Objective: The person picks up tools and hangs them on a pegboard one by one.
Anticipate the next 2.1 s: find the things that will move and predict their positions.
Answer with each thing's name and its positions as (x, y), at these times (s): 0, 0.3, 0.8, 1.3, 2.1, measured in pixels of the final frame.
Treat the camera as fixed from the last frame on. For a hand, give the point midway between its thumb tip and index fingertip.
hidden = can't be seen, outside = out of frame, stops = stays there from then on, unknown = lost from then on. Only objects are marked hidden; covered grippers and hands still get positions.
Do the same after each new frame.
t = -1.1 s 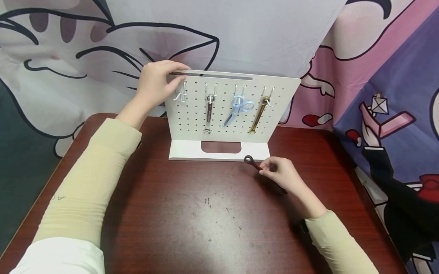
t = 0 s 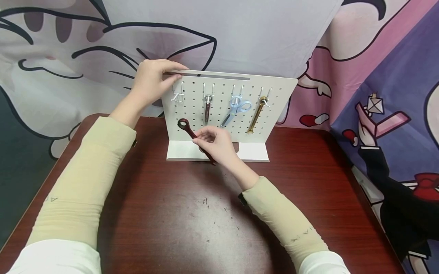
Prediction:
dark red combination wrench: (198, 142) (190, 131) (186, 124) (185, 120) (179, 114)
right hand: (193, 138) (186, 127) (180, 118) stops

